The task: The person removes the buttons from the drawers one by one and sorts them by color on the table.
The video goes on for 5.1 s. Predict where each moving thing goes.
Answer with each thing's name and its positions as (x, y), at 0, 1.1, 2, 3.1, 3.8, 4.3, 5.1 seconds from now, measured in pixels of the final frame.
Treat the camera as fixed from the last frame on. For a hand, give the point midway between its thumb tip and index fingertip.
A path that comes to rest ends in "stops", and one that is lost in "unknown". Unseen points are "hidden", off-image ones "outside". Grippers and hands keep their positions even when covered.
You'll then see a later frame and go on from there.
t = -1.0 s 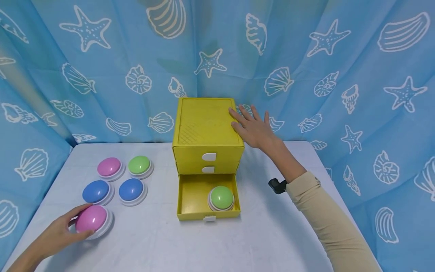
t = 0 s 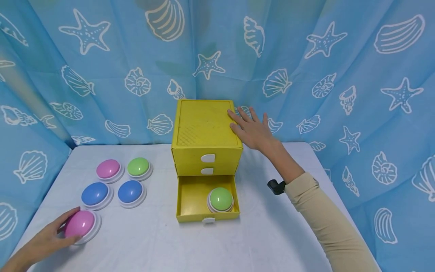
green dome button: (221, 199) (221, 199) (221, 199) (222, 199) (220, 198) (218, 192) (185, 193)
left hand: (92, 216) (169, 191) (210, 185) (227, 195) (226, 196) (224, 189) (193, 189)

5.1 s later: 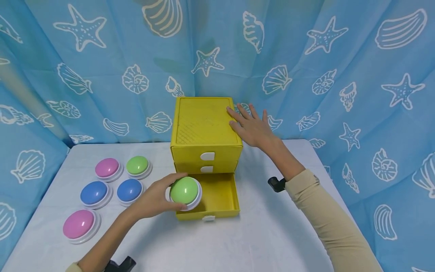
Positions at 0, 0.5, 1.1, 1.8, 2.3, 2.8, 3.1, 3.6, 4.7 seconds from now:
green dome button: (185, 192) (154, 204) (121, 221) stops
left hand: (193, 188) (164, 199) (134, 215) (130, 219) (131, 217) (133, 215) (138, 207) (166, 214) (209, 222)

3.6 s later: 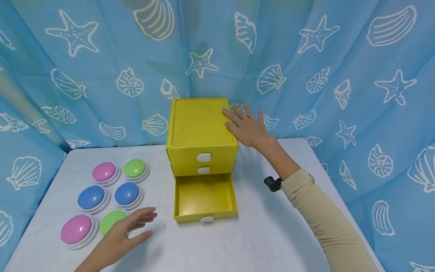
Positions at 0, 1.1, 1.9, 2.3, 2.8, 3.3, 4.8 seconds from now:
yellow drawer with white handle: (205, 199) (205, 199) (205, 199) (205, 197) (205, 193) (204, 188) (204, 180)
left hand: (163, 216) (207, 223) (207, 219) (207, 216) (206, 206) (206, 195) (205, 180)

